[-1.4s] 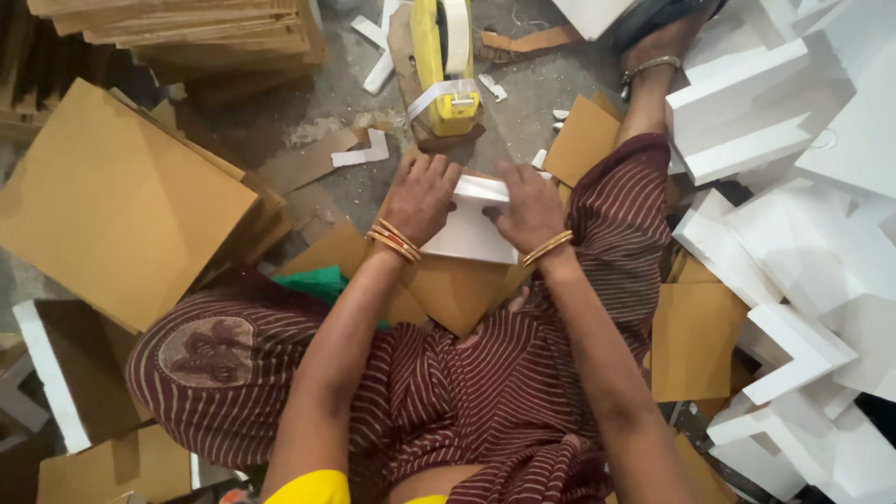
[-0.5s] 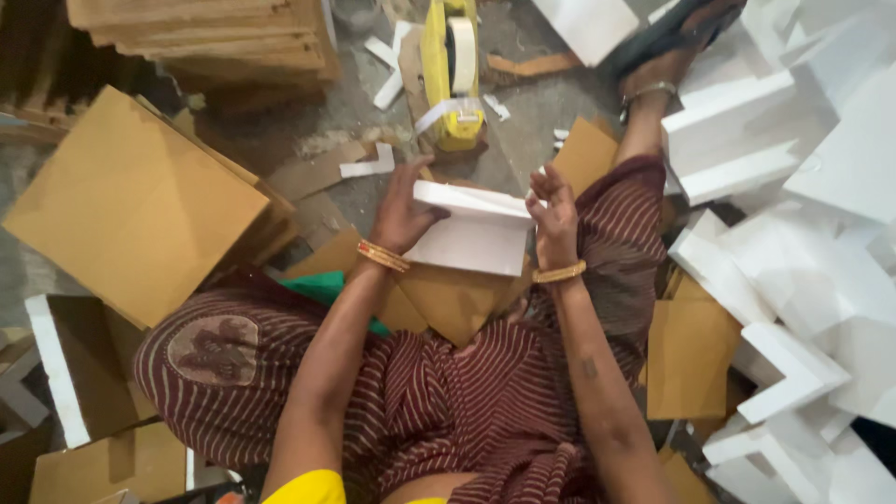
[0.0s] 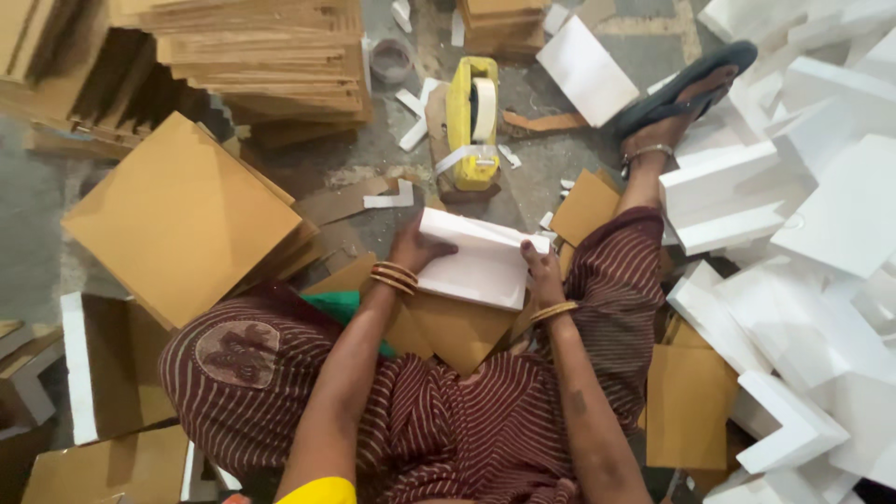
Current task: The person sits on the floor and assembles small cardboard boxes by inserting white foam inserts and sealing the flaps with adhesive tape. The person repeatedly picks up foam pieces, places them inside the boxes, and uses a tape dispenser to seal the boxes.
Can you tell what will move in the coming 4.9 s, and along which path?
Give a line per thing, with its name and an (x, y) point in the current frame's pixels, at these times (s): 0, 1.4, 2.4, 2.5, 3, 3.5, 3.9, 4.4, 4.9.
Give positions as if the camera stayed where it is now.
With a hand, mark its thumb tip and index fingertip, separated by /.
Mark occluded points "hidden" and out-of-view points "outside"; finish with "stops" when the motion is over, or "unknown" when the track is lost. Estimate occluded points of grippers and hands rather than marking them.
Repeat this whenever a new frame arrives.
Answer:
brown folded cardboard sheet: (689, 406) (689, 406) (689, 406) (689, 406) (698, 418) (771, 413) (708, 398) (717, 382) (483, 289)
left hand: (456, 249)/(438, 217) (425, 251)/(418, 219) (478, 266)/(471, 235) (476, 266)/(470, 235) (476, 264)/(469, 234) (476, 264)/(467, 234) (477, 265)/(468, 234) (468, 255)/(476, 232) (460, 245)/(465, 235)
right hand: (527, 245)/(523, 239) (511, 257)/(517, 236) (524, 290)/(545, 258) (580, 312)/(595, 289) (664, 425)/(737, 407) (774, 432)/(797, 445) (684, 433)/(693, 403) (707, 393)/(720, 384) (474, 319)/(463, 291)

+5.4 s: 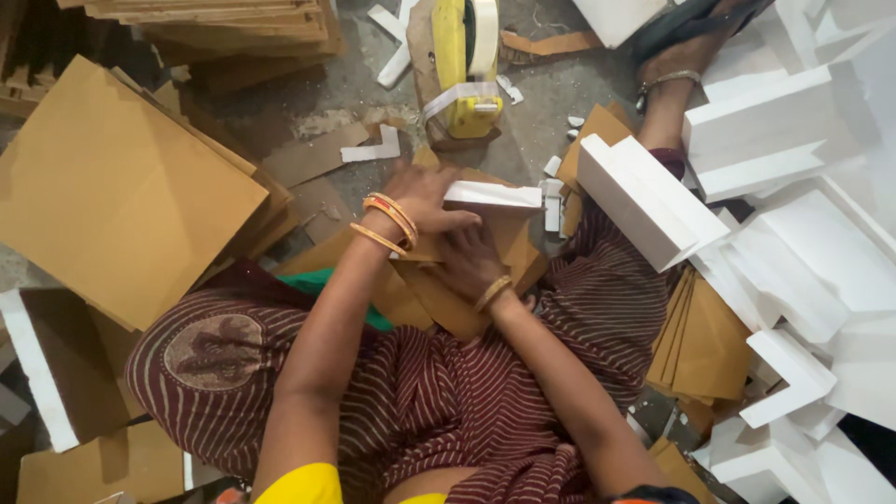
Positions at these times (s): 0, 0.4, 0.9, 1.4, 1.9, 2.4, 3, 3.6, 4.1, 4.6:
white L-shaped foam piece: (473, 196) (477, 191) (477, 188) (458, 175) (447, 162) (447, 159) (440, 157) (443, 157) (452, 169) (465, 183)
brown folded cardboard sheet: (476, 230) (478, 222) (475, 226) (462, 216) (451, 200) (456, 196) (450, 199) (451, 196) (455, 204) (468, 220)
left hand: (474, 222)/(457, 175) (458, 201)/(456, 174) (460, 202)/(456, 172) (442, 183)/(443, 164) (446, 168)/(442, 127) (451, 173)/(441, 135) (447, 172)/(434, 142) (425, 164)/(434, 133) (437, 171)/(449, 144) (452, 186)/(465, 164)
right hand: (423, 267)/(433, 221) (468, 251)/(466, 235) (506, 202)/(544, 162) (479, 191)/(513, 160) (467, 176)/(498, 146) (512, 84)/(504, 83) (485, 181)/(483, 181) (513, 140)/(504, 131) (492, 144)/(485, 144) (521, 170)/(516, 156)

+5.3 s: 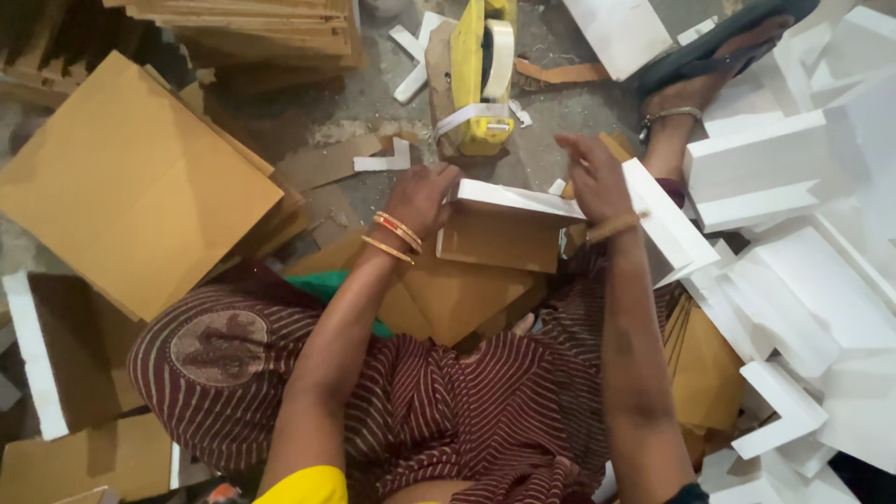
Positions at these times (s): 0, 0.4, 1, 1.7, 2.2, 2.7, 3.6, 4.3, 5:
white L-shaped foam piece: (515, 203) (513, 200) (527, 196) (524, 197) (524, 212) (523, 206) (466, 192) stops
brown folded cardboard sheet: (504, 237) (502, 236) (528, 231) (511, 234) (509, 244) (505, 246) (469, 229) stops
left hand: (452, 201)/(455, 182) (453, 202)/(458, 178) (486, 200)/(473, 179) (460, 206)/(468, 177) (477, 216)/(473, 195) (485, 218)/(476, 175) (455, 195)/(463, 180) (452, 197)/(464, 169) (454, 198)/(467, 169)
right hand: (576, 166)/(563, 142) (513, 144)/(510, 143) (484, 216)/(478, 217) (487, 164)/(484, 158) (503, 193)/(503, 189) (516, 217)/(525, 190) (519, 116)/(512, 122) (499, 207)/(496, 212) (504, 164)/(495, 163)

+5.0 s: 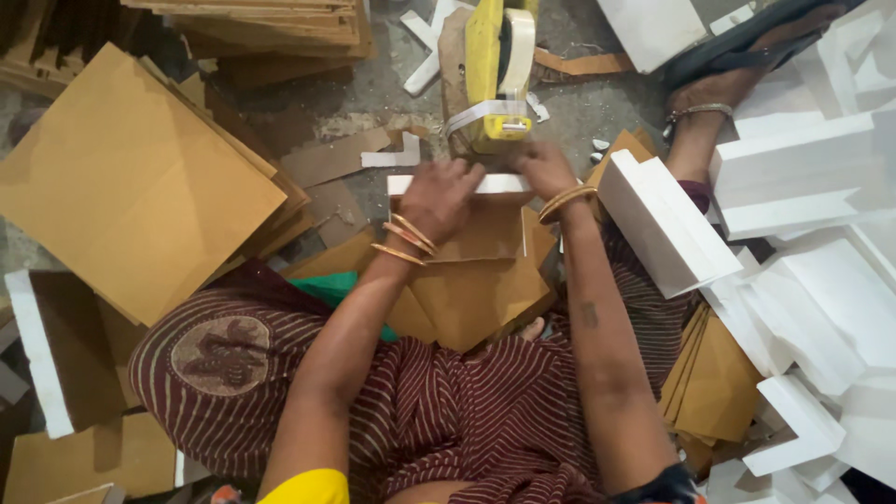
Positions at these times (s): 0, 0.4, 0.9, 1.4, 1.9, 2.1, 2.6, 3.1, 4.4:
white L-shaped foam piece: (469, 188) (492, 227) (508, 221) (531, 198) (535, 194) (536, 187) (529, 182) (524, 204) (517, 217)
brown folded cardboard sheet: (476, 230) (488, 267) (494, 261) (519, 237) (538, 229) (537, 225) (511, 228) (512, 244) (513, 258)
left hand: (462, 197)/(476, 168) (491, 234)/(508, 210) (478, 218)/(494, 200) (469, 204)/(477, 177) (484, 195)/(481, 169) (486, 188)/(482, 167) (481, 195)/(475, 171) (463, 206)/(471, 180) (486, 237)/(473, 169)
right hand: (514, 159)/(505, 158) (528, 222)/(521, 217) (540, 239)/(545, 213) (517, 98)/(512, 101) (494, 215)/(490, 209) (495, 211)/(490, 206) (520, 197)/(523, 196) (500, 171)/(496, 167) (556, 244)/(550, 208)

